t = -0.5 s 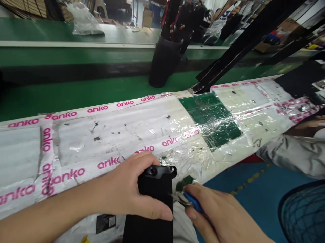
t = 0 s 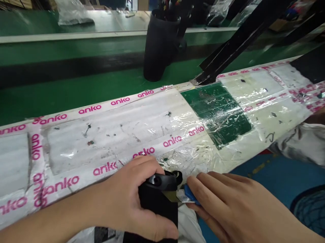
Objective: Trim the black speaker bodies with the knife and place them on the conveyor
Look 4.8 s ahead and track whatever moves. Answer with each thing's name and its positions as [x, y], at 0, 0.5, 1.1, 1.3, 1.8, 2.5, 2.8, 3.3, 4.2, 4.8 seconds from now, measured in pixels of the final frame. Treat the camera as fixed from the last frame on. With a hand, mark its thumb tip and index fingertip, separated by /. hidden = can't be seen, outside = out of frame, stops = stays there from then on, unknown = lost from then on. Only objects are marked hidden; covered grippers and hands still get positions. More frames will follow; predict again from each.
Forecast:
black speaker body: [158, 209] [159, 209] [156, 224] [157, 225] [155, 223] [155, 220] [155, 219] [156, 216] [158, 228] [175, 222]
blue utility knife: [188, 194] [189, 197] [191, 200] [189, 198] [187, 196] [189, 195] [189, 194] [186, 191] [270, 196] [216, 220]
left hand: [179, 240]/[160, 191] [179, 232]/[158, 194] [179, 226]/[155, 195] [183, 228]/[154, 196] [184, 231]/[156, 198] [181, 231]/[154, 196] [181, 229]/[155, 197] [175, 222]/[154, 196] [178, 224]/[155, 197] outside/[160, 168]
right hand: [198, 192]/[185, 188] [214, 206]/[193, 201] [215, 202]/[207, 215] [209, 202]/[199, 212] [216, 203]/[200, 209] [214, 207]/[192, 198] [212, 205]/[191, 197] [215, 208]/[194, 208] [259, 194]/[248, 194] [209, 233]/[200, 205]

